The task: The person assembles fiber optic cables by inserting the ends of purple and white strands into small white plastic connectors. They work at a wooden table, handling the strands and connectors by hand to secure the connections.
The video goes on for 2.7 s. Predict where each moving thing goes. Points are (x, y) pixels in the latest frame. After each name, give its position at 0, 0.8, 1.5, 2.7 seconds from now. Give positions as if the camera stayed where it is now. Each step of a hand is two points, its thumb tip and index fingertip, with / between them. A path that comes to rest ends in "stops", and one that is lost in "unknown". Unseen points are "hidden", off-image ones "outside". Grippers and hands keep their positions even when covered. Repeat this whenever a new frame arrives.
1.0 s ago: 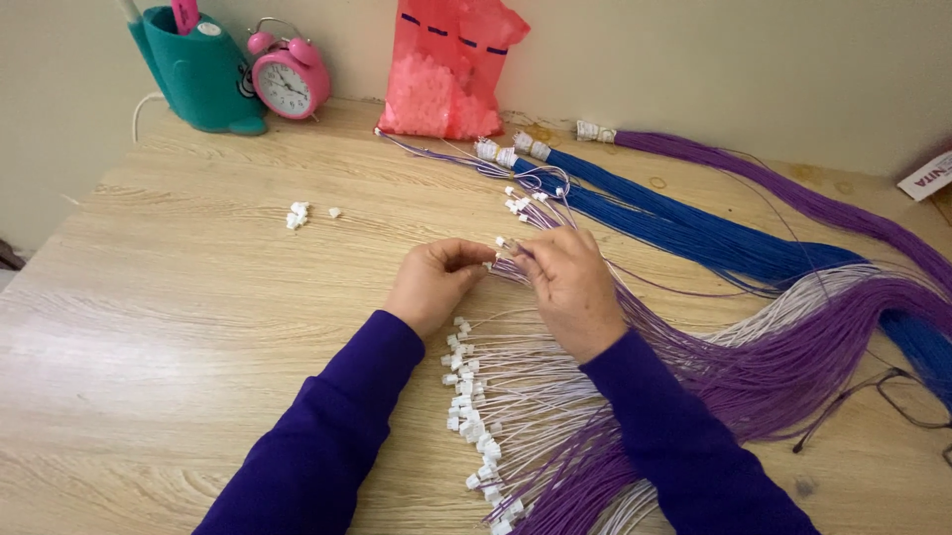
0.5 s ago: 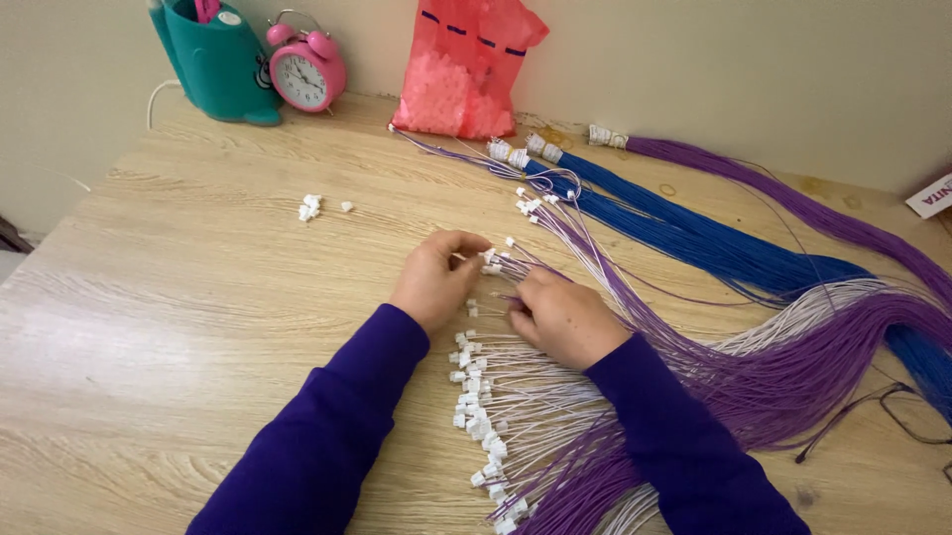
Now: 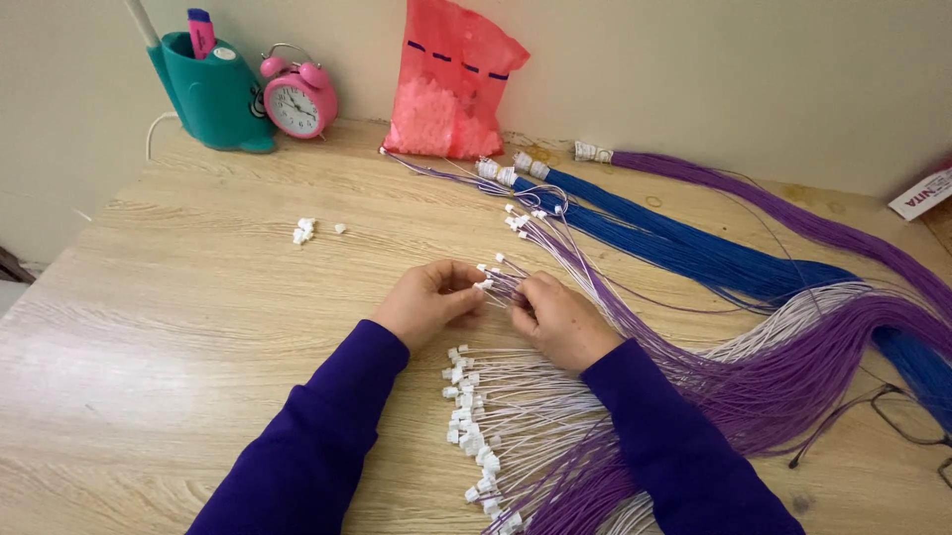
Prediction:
left hand: (482, 297)/(481, 281) (492, 282)/(494, 277) stops
right hand: (508, 313)/(523, 309) (510, 295)/(511, 282) (509, 280)/(507, 285) (511, 295)/(514, 295)

